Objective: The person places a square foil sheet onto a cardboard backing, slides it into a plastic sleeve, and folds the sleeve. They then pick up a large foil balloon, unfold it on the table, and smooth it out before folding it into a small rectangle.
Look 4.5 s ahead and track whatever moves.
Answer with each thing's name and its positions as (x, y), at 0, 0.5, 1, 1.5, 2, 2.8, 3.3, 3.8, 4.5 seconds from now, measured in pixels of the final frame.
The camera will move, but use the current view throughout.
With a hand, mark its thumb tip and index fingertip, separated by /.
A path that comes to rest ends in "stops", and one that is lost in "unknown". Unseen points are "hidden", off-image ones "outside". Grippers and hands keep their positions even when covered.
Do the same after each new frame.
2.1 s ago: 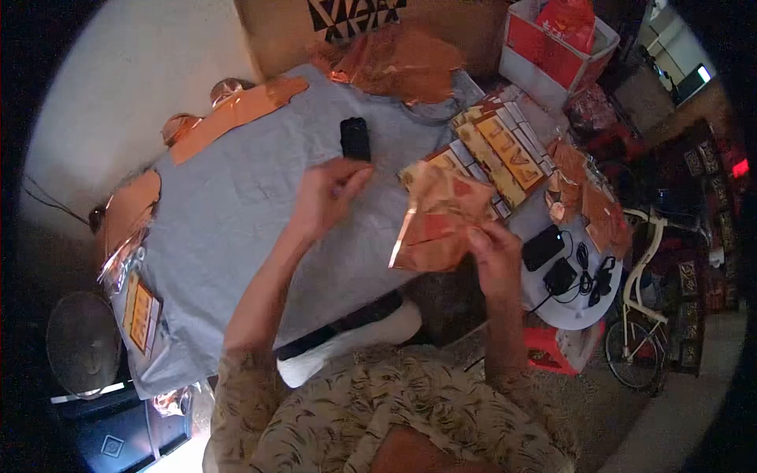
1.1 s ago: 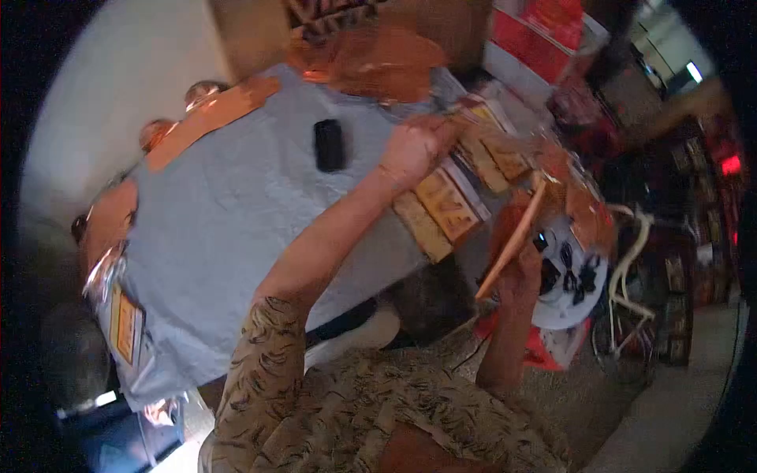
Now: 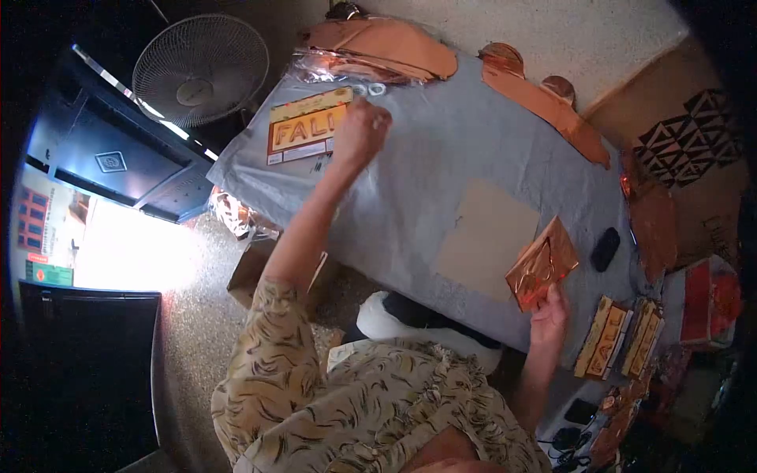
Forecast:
folded copper foil sheet: (543, 264) (554, 273) (547, 271) (493, 240) (499, 243) (499, 244) (500, 245) (500, 246) (511, 274)
cardboard backing with FALL print: (487, 239) (487, 239) (487, 239) (487, 239) (487, 239) (487, 239) (487, 239) (497, 250) (497, 273)
left hand: (390, 121)/(386, 117) (436, 136)/(437, 132) (467, 217)/(471, 200) (445, 255)/(463, 196) (484, 262)/(507, 227) (497, 272)/(525, 225) (485, 284)/(520, 226) (479, 288)/(518, 226) (603, 260)/(612, 259)
right hand: (555, 291)/(550, 277) (564, 295)/(557, 282) (558, 298)/(551, 282) (522, 251)/(517, 249) (519, 249)/(516, 254) (508, 268)/(521, 233) (515, 264)/(531, 232) (527, 250)/(527, 256) (528, 291)/(523, 290)

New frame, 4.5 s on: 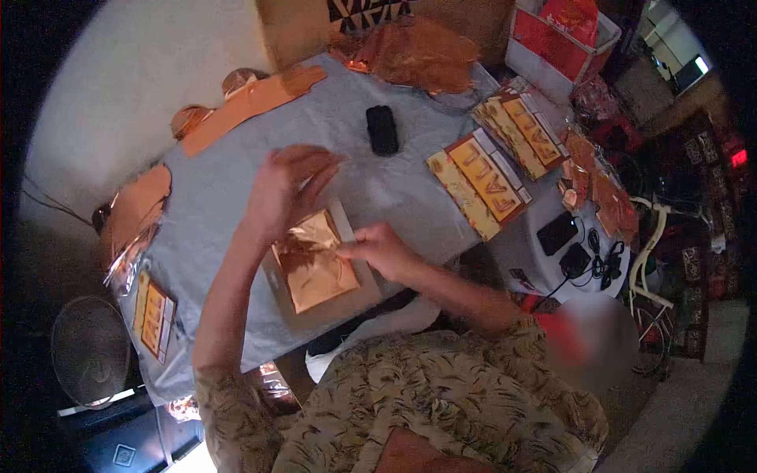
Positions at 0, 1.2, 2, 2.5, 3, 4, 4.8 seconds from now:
folded copper foil sheet: (315, 260) (356, 256) (357, 256) (344, 267) (320, 274) (284, 270) (323, 251)
cardboard backing with FALL print: (319, 264) (358, 264) (359, 261) (348, 268) (325, 275) (288, 271) (322, 253)
thin clear straw: hidden hidden hidden (339, 251) (312, 260) (275, 259) (317, 238)
clear plastic sleeve with warning text: hidden hidden hidden hidden (158, 379) (162, 365) (122, 373)
left hand: (330, 173)/(336, 160) (430, 116)/(433, 109) (422, 89)/(418, 92) (321, 230)/(325, 217) (250, 286)/(247, 268) (170, 363)/(167, 359) (114, 328)/(123, 321)
right hand: (340, 253)/(343, 253) (384, 249)/(391, 256) (385, 247)/(391, 256) (371, 255)/(365, 255) (340, 262)/(340, 261) (300, 265)/(302, 259) (350, 249)/(346, 242)

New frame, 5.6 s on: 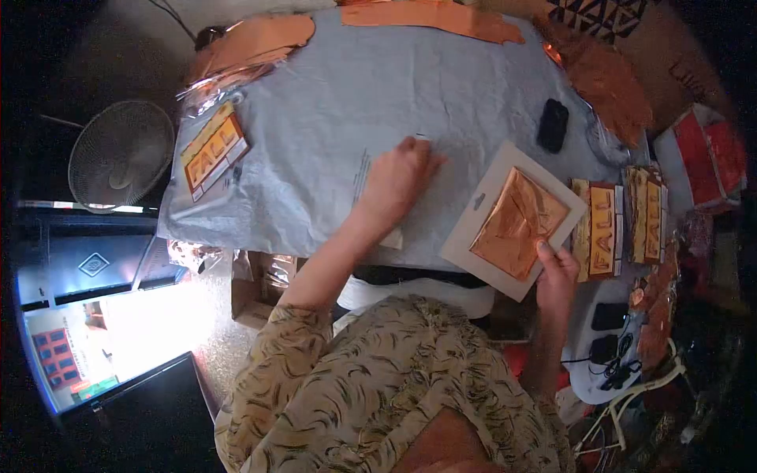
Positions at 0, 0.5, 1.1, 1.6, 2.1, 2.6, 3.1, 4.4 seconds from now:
folded copper foil sheet: (518, 225) (485, 220) (464, 220) (461, 215) (457, 218) (459, 203) (455, 205) (397, 193)
cardboard backing with FALL print: (512, 221) (482, 220) (461, 222) (457, 217) (456, 222) (457, 207) (452, 207) (394, 197)
thin clear straw: (525, 213) (489, 209) (466, 204) (462, 198) (459, 205) (461, 189) (462, 186) (403, 177)
clear plastic sleeve with warning text: (381, 189) (385, 180) (359, 174) (354, 179) (358, 181) (363, 187) (363, 191) hidden
left hand: (426, 163)/(425, 153) (409, 208)/(398, 179) (394, 208)/(381, 189) (386, 208)/(377, 197) (386, 208)/(385, 202) (397, 214)/(388, 214) (401, 213)/(392, 215) unknown
right hand: (544, 245)/(540, 234) (513, 232)/(507, 224) (494, 223)/(488, 224) (491, 217)/(484, 216) (488, 219)/(483, 220) (489, 207)/(484, 207) (482, 211)/(480, 209) (421, 197)/(419, 195)

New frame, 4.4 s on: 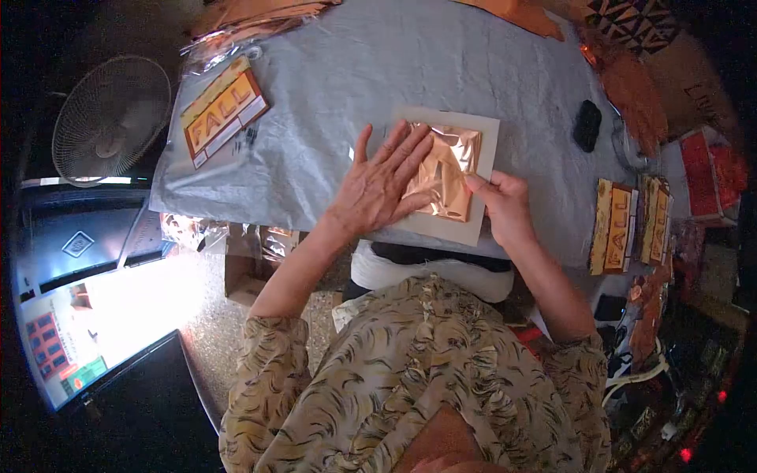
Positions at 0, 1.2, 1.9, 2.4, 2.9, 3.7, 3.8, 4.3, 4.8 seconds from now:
folded copper foil sheet: (441, 171) (438, 152) (461, 144) (450, 148) (445, 151) stops
cardboard backing with FALL print: (438, 175) (431, 156) (454, 146) (445, 151) (441, 156) (435, 154) stops
thin clear straw: (450, 155) (451, 132) (473, 126) (462, 133) hidden hidden hidden hidden hidden
clear plastic sleeve with warning text: hidden (409, 149) (441, 143) (435, 150) (433, 155) stops
right hand: (469, 178)/(463, 176) (477, 176)/(467, 166) (496, 156)/(486, 150) (482, 154)/(475, 153) (499, 162)/(485, 155) (489, 159)/(482, 154) (490, 158)/(482, 155) stops

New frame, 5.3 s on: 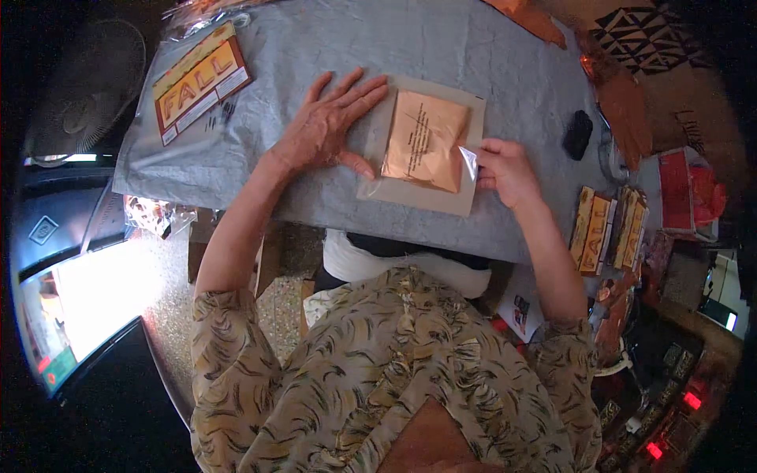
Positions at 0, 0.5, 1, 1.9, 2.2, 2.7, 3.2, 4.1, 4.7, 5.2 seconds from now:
folded copper foil sheet: (425, 142) (420, 137) (420, 138) (412, 142) (406, 143) (409, 149) (411, 159) (440, 223) (470, 240) (499, 277)
cardboard backing with FALL print: (423, 145) (423, 143) (423, 144) (422, 144) (417, 145) (420, 150) (426, 150) (444, 208) (468, 226) (498, 262)
clear plastic sleeve with warning text: (421, 144) (420, 142) (421, 142) (418, 143) (413, 144) (418, 150) (426, 150) (445, 204) (469, 222) (500, 257)
right hand: (470, 149)/(464, 150) (462, 139)/(465, 152) (458, 140)/(456, 143) (447, 147)/(443, 146) (441, 146)/(437, 146) (492, 194)/(488, 203) (509, 186)/(511, 173) (514, 179)/(500, 168) (538, 173)/(547, 156) (529, 220)/(538, 212)

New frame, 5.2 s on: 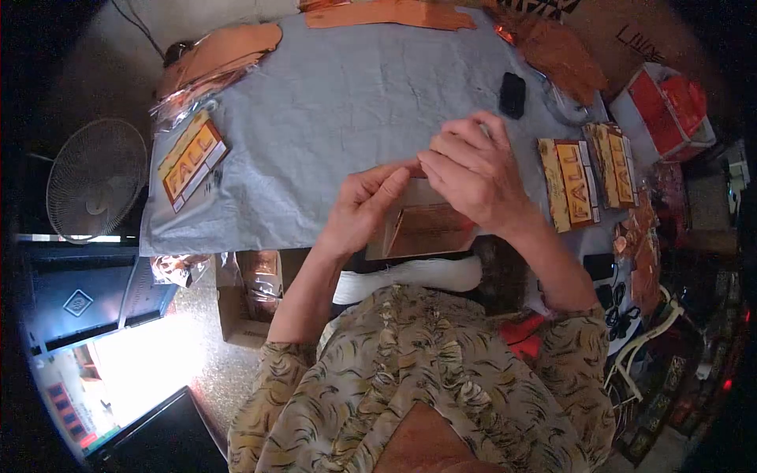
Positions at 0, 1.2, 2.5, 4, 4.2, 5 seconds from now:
folded copper foil sheet: (431, 229) (444, 238) (432, 240) stops
left hand: (403, 173)/(423, 165) (415, 171)/(434, 168) (423, 191)/(433, 182) (402, 182)/(418, 180) (399, 173)/(414, 160) (398, 180)/(413, 166)
right hand: (436, 170)/(432, 157) (443, 176)/(444, 161) (448, 176)/(446, 170) (473, 136)/(475, 124) (449, 174)/(445, 163) (454, 156)/(450, 140)

